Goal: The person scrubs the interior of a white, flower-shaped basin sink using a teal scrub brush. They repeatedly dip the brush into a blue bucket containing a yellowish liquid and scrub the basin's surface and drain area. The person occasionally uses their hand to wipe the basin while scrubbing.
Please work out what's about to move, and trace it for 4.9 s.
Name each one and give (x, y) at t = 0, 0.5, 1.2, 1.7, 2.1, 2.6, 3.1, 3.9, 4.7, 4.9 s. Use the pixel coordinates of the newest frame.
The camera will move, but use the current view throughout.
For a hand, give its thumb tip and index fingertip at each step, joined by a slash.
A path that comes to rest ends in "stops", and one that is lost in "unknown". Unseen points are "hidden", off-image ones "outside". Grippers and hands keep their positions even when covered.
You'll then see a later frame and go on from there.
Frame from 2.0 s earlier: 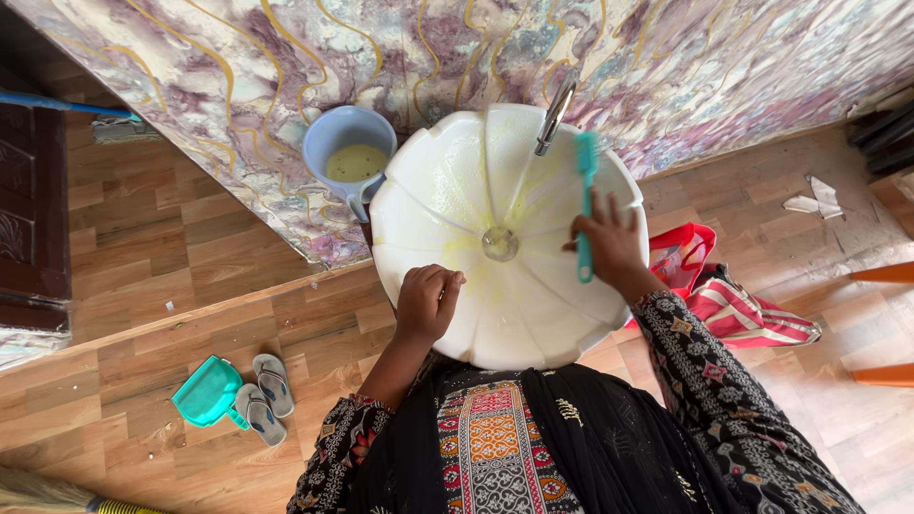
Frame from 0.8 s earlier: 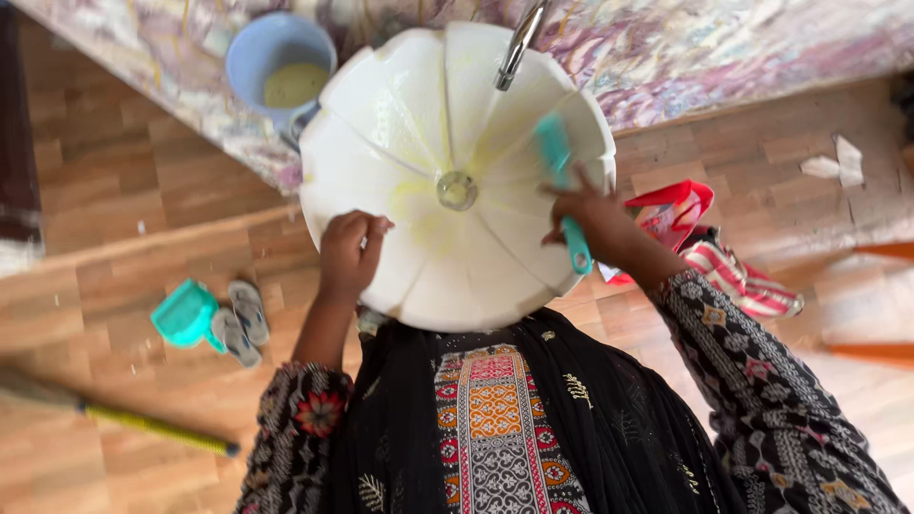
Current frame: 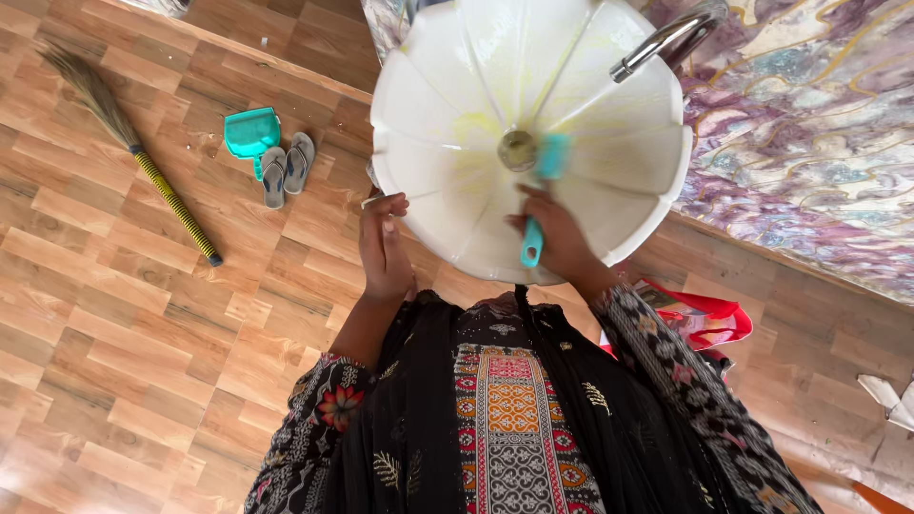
teal scrub brush: (541, 201) (466, 217) (478, 199) (519, 203) (514, 174) (456, 175) (451, 160) (423, 158) (438, 121) (500, 196)
left hand: (388, 219)/(400, 198) (369, 180)/(387, 159) (447, 266)/(466, 265) (478, 370)/(499, 363) (433, 216)/(442, 211) (433, 195)/(450, 141) (453, 185)/(461, 174) (436, 190)/(434, 173) (446, 150)/(449, 140) (489, 209)/(504, 201)
right hand: (505, 222)/(525, 226) (460, 232)/(473, 241) (476, 214)/(467, 207) (484, 229)/(503, 225) (480, 195)/(494, 196) (440, 200)/(437, 172) (466, 244)/(486, 152) (518, 184)/(519, 183) (553, 164)/(556, 166) (552, 163)/(553, 166)

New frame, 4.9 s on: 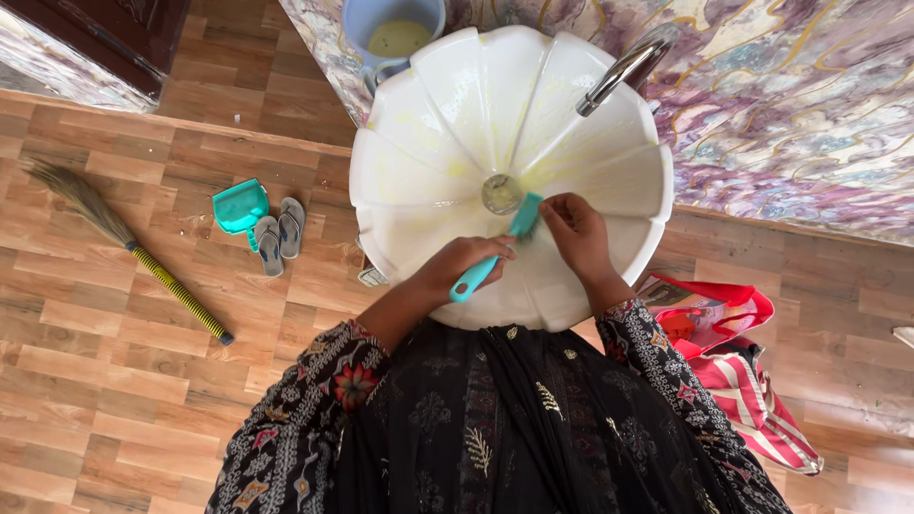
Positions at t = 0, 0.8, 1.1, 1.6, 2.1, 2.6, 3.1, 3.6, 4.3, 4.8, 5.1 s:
teal scrub brush: (498, 251) (482, 226) (461, 170) (514, 174) (541, 214) (592, 209) (561, 252) (529, 289) (491, 298) (575, 282) (534, 287)
left hand: (490, 266)/(503, 256) (474, 240)/(480, 236) (454, 188)/(460, 177) (514, 205)/(509, 192) (537, 231)/(545, 212) (554, 220)/(564, 206) (554, 269)/(547, 250) (436, 190)/(428, 161) (387, 162)/(406, 148) (412, 174)/(412, 153) (430, 188)/(428, 159)
right hand: (544, 208)/(546, 208) (519, 229)/(521, 228) (528, 223)/(531, 224) (548, 208)/(552, 211) (551, 213)/(553, 222) (547, 257)/(575, 213) (553, 258)/(546, 236) (535, 280)/(524, 283) (486, 316)/(495, 312) (547, 296)/(564, 294) (511, 304)/(529, 299)

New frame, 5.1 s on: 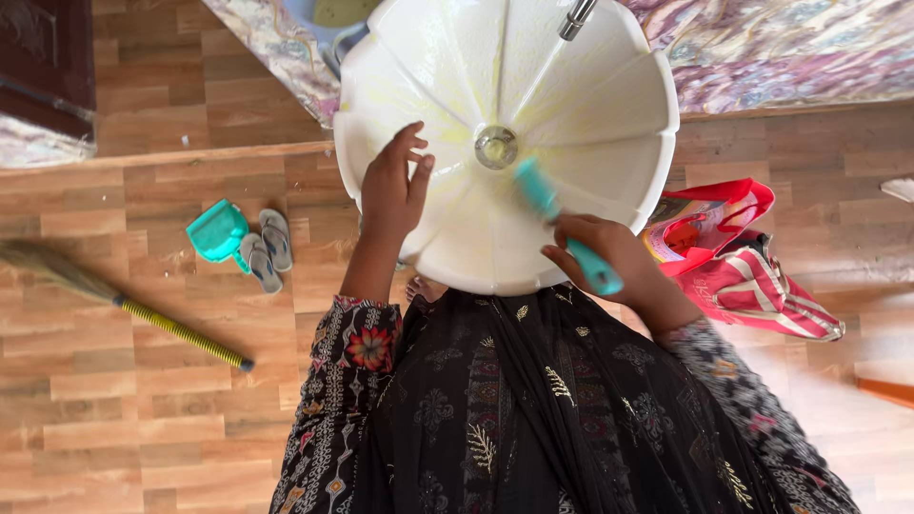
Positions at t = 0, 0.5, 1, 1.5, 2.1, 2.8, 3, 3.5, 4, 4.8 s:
teal scrub brush: (566, 230) (535, 225) (540, 229) (654, 163) (561, 152) (538, 165) (547, 160) (524, 199) (554, 171) (567, 155)
left hand: (431, 154)/(420, 124) (470, 203)/(459, 142) (451, 174)/(444, 129) (436, 161)/(421, 126) (464, 185)/(440, 130) (468, 208)/(457, 150) (469, 210)/(458, 154) (456, 170)/(429, 129) (466, 182)/(441, 146) (468, 181)/(443, 147)
right hand: (547, 252)/(563, 243) (504, 259)/(531, 248) (522, 246)/(526, 231) (618, 194)/(639, 191) (555, 188)/(564, 176) (529, 199)/(538, 187) (532, 196)/(546, 184) (536, 222)/(537, 215) (538, 206)/(551, 194) (537, 193)/(550, 179)

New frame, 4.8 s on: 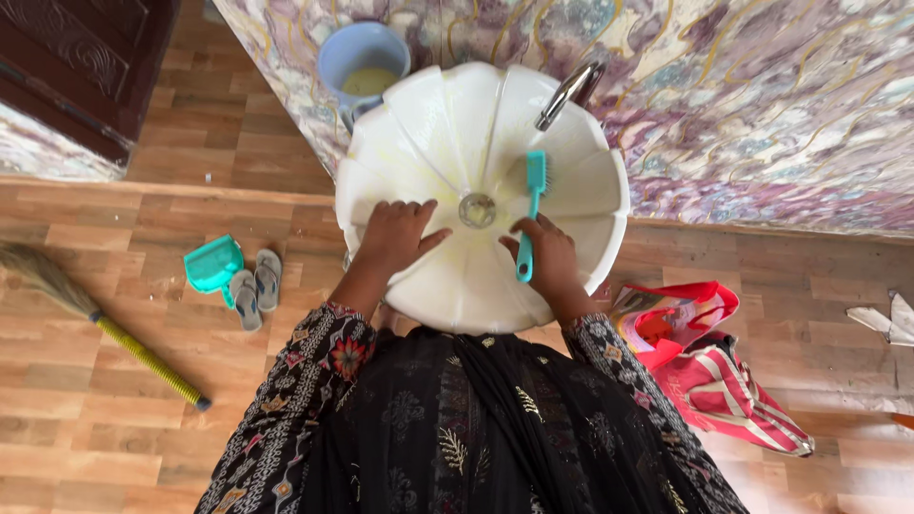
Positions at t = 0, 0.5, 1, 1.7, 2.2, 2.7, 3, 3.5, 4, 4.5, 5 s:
teal scrub brush: (531, 216) (543, 212) (506, 228) (519, 211) (537, 202) (516, 218) (521, 222) (420, 253) (432, 287) (363, 250) (385, 223)
left hand: (446, 227)/(429, 197) (449, 240)/(436, 208) (447, 233)/(432, 211) (449, 227)/(436, 205) (450, 227)/(435, 207) (454, 225)/(443, 206) (453, 220)/(456, 205) (435, 236)/(451, 230) (406, 210)/(417, 208) (407, 199)/(421, 197) (386, 205)/(407, 200)
right hand: (503, 244)/(517, 234) (512, 234)/(527, 233) (509, 240)/(502, 219) (505, 229)/(513, 213) (508, 224)/(527, 200) (499, 243)/(508, 227) (496, 235)/(511, 223) (393, 256)/(408, 253) (400, 279)/(420, 287) (345, 242)/(364, 243) (365, 211)/(379, 220)

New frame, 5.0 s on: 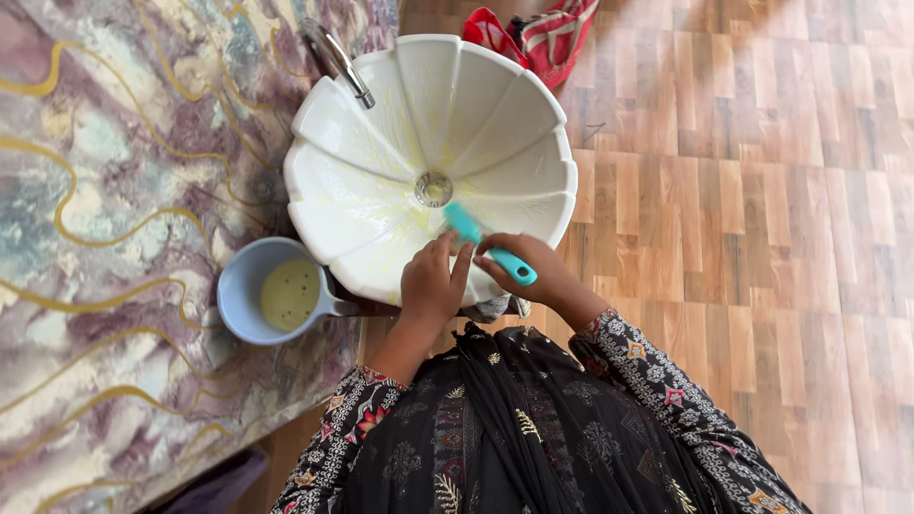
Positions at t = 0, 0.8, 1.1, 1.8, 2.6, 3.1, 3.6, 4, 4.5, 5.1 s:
teal scrub brush: (488, 246) (489, 236) (497, 230) (445, 237) (474, 198) (474, 206) (454, 221) (471, 204) (446, 215) (440, 223)
left hand: (468, 246)/(454, 234) (441, 222)/(438, 225) (437, 220)/(433, 218) (431, 233)/(428, 210) (424, 236)/(429, 218) (426, 236)/(428, 219) (425, 236)/(424, 223) (437, 235)/(430, 206) (468, 249)/(464, 217) (464, 245)/(454, 233)
right hand: (478, 264)/(480, 256) (478, 258)/(480, 249) (484, 251)/(489, 239) (461, 274)/(449, 250) (455, 224)/(469, 213) (454, 242)/(467, 221) (449, 249)/(450, 229) (466, 230)/(463, 215) (468, 240)/(461, 209) (470, 222)/(467, 213)

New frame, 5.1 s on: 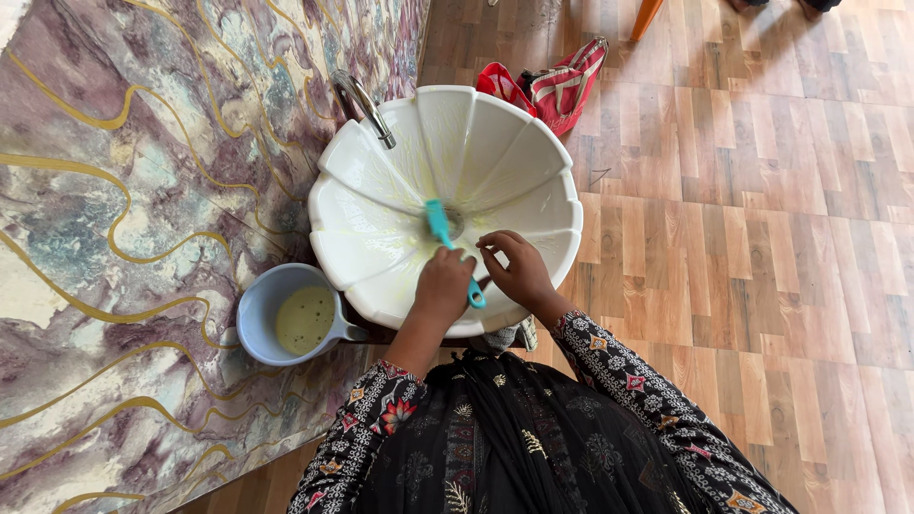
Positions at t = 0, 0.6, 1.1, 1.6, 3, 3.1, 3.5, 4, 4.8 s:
teal scrub brush: (454, 254) (423, 245) (461, 251) (469, 250) (428, 243) (465, 252) stops
left hand: (477, 275)/(467, 264) (450, 260)/(443, 237) (469, 273)/(467, 260) (474, 281)/(473, 263) (459, 266)/(450, 258) (473, 278)/(471, 260) (469, 281)/(471, 263) (472, 281)/(474, 254) (470, 288)/(478, 262)

